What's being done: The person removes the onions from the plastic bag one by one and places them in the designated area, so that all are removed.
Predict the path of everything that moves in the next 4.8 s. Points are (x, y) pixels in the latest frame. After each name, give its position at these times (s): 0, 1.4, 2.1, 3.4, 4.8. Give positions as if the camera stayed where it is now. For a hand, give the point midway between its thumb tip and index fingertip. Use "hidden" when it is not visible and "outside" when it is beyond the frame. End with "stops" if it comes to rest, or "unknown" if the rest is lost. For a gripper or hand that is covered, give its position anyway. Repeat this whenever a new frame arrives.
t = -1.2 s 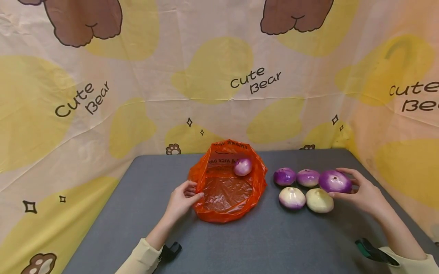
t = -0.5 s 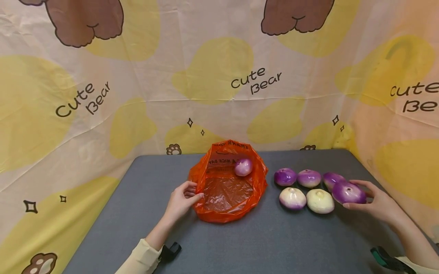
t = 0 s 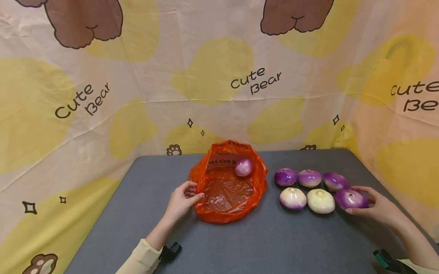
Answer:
right hand: (350, 198) (350, 201) (358, 193) (288, 160) (241, 157)

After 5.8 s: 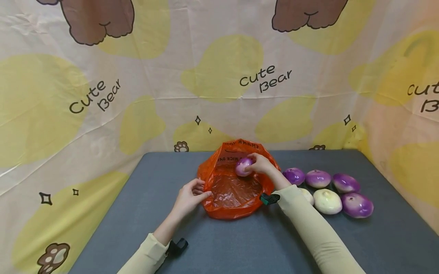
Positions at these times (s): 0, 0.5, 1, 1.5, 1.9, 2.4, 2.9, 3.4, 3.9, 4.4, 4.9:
purple onion: (245, 167) (244, 167) (243, 167) (242, 168) (246, 165) (253, 162) (271, 163) (300, 166) (326, 168) (352, 174) hidden
right hand: (244, 163) (241, 165) (241, 167) (241, 167) (244, 164) (252, 161) (270, 161) (299, 163) (327, 166) (354, 172) unknown

